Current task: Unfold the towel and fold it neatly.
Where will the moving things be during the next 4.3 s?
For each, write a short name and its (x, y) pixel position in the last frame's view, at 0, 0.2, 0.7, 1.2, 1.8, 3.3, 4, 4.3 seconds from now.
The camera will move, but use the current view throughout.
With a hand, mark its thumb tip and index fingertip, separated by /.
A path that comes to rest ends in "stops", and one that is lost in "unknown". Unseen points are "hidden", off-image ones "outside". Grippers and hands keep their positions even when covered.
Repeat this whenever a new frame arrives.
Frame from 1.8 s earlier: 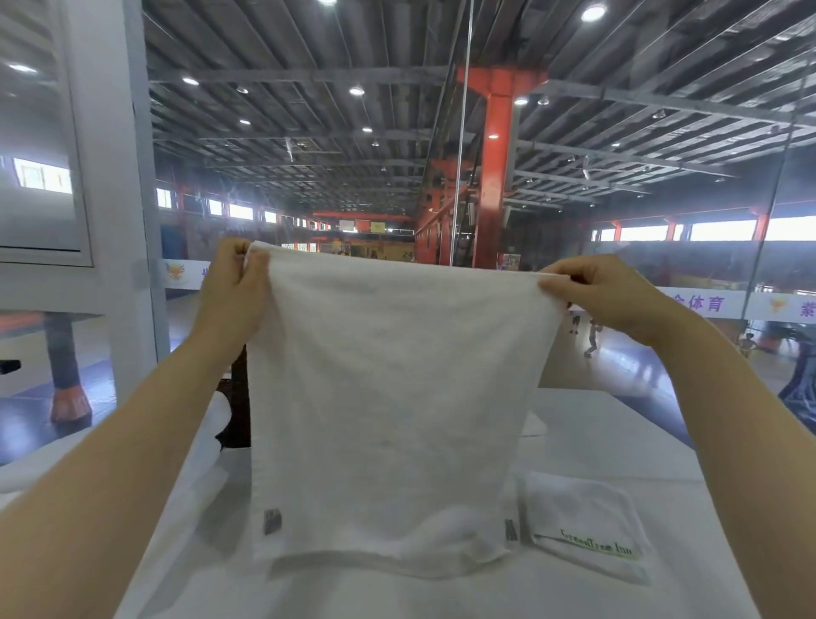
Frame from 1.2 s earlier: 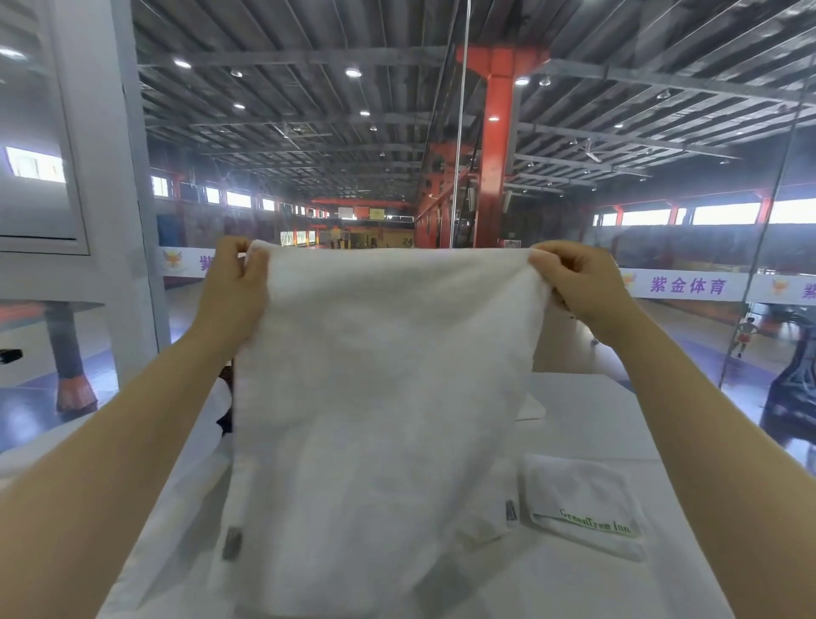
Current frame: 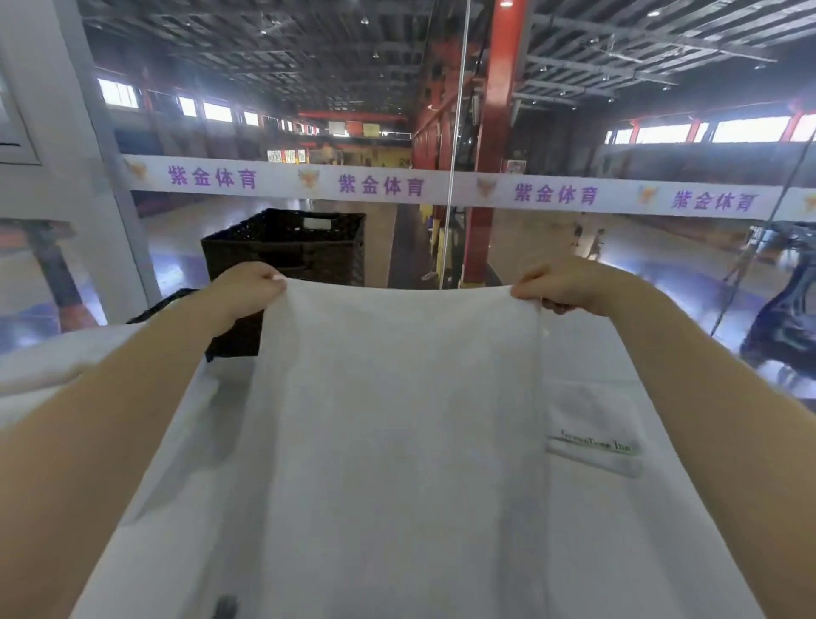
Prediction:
white towel: (398, 453) (399, 434) (396, 458) (400, 483) (402, 478) (390, 516) (392, 509) (386, 519)
left hand: (284, 278)/(288, 288) (296, 298)/(300, 302) (284, 357)/(291, 356) (279, 456)/(292, 458) (339, 565)/(337, 555) (234, 599)/(245, 599) (273, 475)/(299, 470) (226, 545)/(271, 522)
right hand: (513, 290)/(517, 301) (500, 312)/(497, 316) (515, 372)/(507, 378) (538, 513)/(512, 484) (512, 547)/(524, 540) (505, 563)/(531, 591) (522, 507)/(506, 494) (536, 541)/(515, 525)

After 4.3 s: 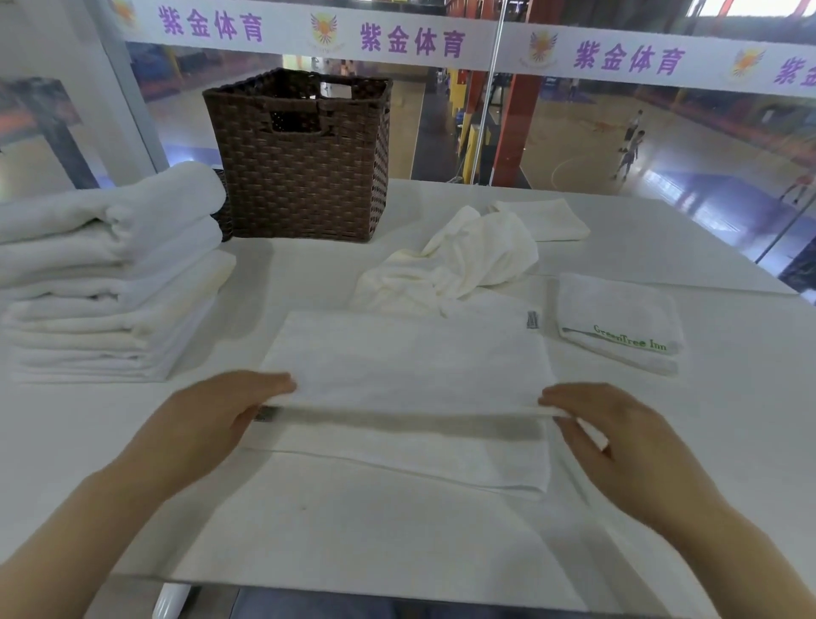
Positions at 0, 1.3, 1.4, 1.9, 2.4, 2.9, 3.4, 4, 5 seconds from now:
white towel: (408, 389) (395, 387) (397, 386) (350, 354) (377, 371) (369, 394) (368, 388) (358, 391) (346, 221)
left hand: (253, 401)/(294, 385) (544, 482)/(565, 478) (537, 487)/(556, 483) (399, 357)/(442, 345) (259, 408)/(266, 399) (245, 416)/(253, 418) (300, 326)/(281, 316) (329, 303)/(316, 295) (238, 129)/(240, 105)
right hand: (561, 420)/(541, 404) (520, 345)/(530, 344) (523, 345)/(533, 348) (455, 233)/(449, 237) (305, 270)/(312, 293) (295, 315)/(287, 305) (383, 297)/(400, 309) (376, 306)/(376, 312) (324, 124)/(315, 103)

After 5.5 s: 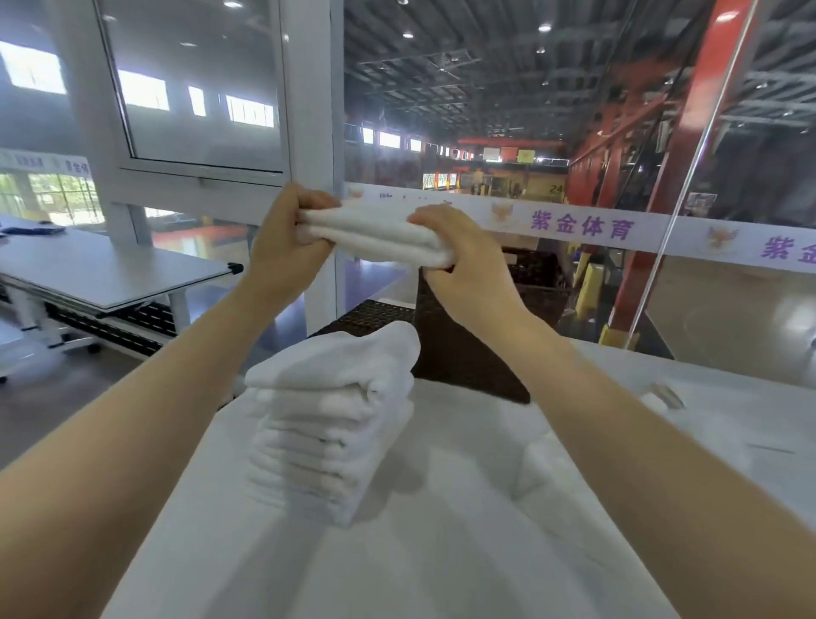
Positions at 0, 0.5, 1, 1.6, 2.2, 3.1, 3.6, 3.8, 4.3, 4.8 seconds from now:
white towel: (376, 239) (337, 349) (337, 340) (412, 337) stops
cream towel: (574, 491) (574, 491) (574, 491) (574, 491) (574, 491) (774, 521) (750, 506) (729, 500) (706, 478) (694, 480)
left hand: (327, 239)/(329, 210) (276, 373)/(298, 339) (283, 352)/(304, 320) (517, 471)/(538, 439) (584, 558)/(585, 520) (526, 510)/(516, 465) outside/(655, 549) (627, 606)/(645, 582) (584, 488)/(576, 478) (516, 455)/(521, 432)
right hand: (442, 269)/(413, 226) (390, 375)/(355, 342) (397, 377)/(373, 330) (618, 517)/(593, 476) (712, 615)/(706, 561) (695, 572)/(711, 534) (667, 556)/(660, 549) (683, 556)/(672, 539) (603, 515)/(602, 472) (673, 524)/(661, 509)

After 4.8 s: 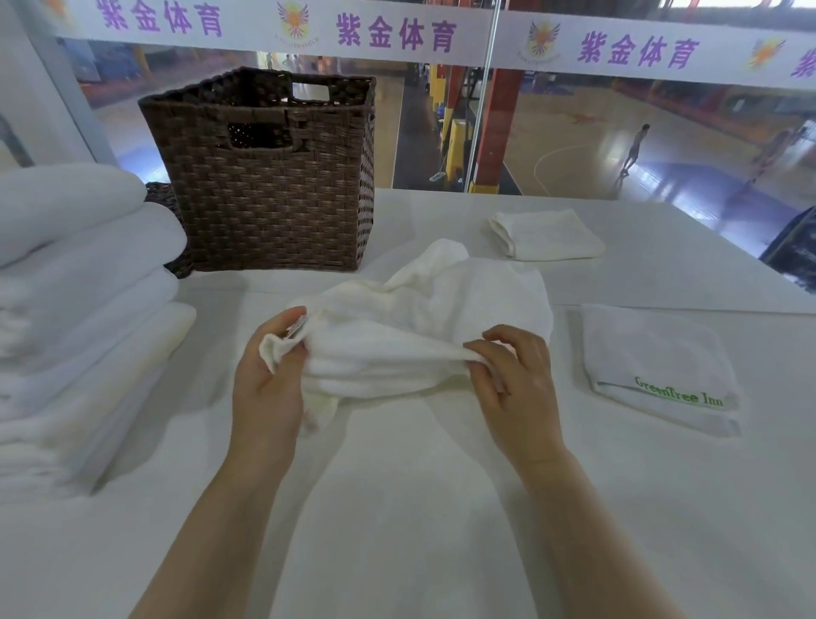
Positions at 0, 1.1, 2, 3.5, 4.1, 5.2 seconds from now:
cream towel: (408, 325) (416, 345) (413, 336) (421, 382) (414, 384) (432, 379)
left hand: (301, 337)/(303, 308) (394, 386)/(385, 384) (395, 379)/(382, 385) (391, 373)/(388, 377) (386, 371)/(378, 373) (394, 373)/(386, 370)
right hand: (479, 358)/(470, 346) (527, 374)/(508, 338) (454, 254)/(441, 225) (433, 331)/(443, 339) (461, 322)/(446, 326) (403, 376)/(386, 363)

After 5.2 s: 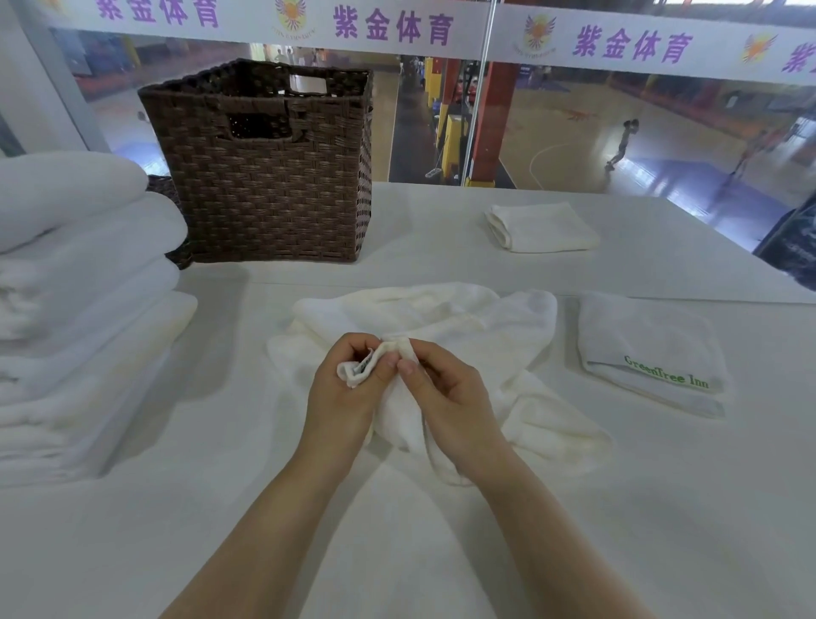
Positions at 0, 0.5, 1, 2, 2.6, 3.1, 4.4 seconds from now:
cream towel: (433, 357) (440, 370) (446, 375) (359, 288) (399, 293) (407, 233) (417, 405)
left hand: (395, 356)/(386, 354) (416, 353)/(418, 336) (384, 299)/(384, 296) outside outside outside (232, 305)/(247, 297)
right hand: (404, 359)/(387, 348) (411, 351)/(395, 352) (531, 426)/(519, 391) (686, 178)/(670, 223) outside outside (607, 313)/(605, 321)

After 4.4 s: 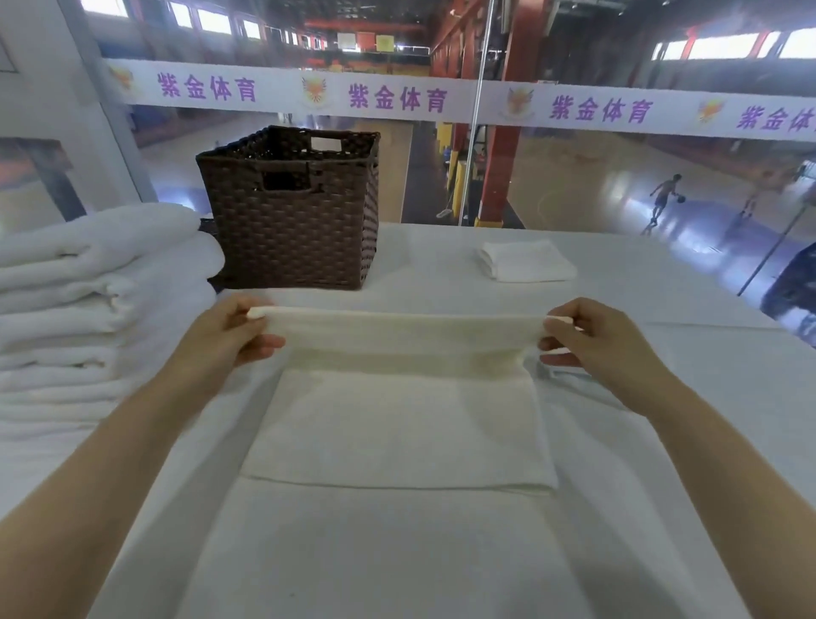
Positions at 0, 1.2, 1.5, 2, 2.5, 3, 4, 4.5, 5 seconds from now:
cream towel: (402, 396) (400, 429) (401, 430) (391, 419) (393, 428) (394, 426) (335, 401) (315, 421) (317, 416)
left hand: (261, 314)/(273, 309) (231, 488)/(262, 465) (253, 433)/(260, 458) (503, 467)/(514, 452) (521, 525)/(540, 509) (541, 506)/(544, 477) (252, 442)/(254, 440) (221, 460)/(225, 455) (234, 406)/(246, 400)
right hand: (550, 323)/(549, 329) (545, 484)/(542, 493) (559, 420)/(546, 436) (519, 361)/(524, 358) (515, 368)/(520, 381) (511, 373)/(516, 376) (305, 315)/(311, 323) (277, 353)/(287, 338) (351, 346)/(353, 329)

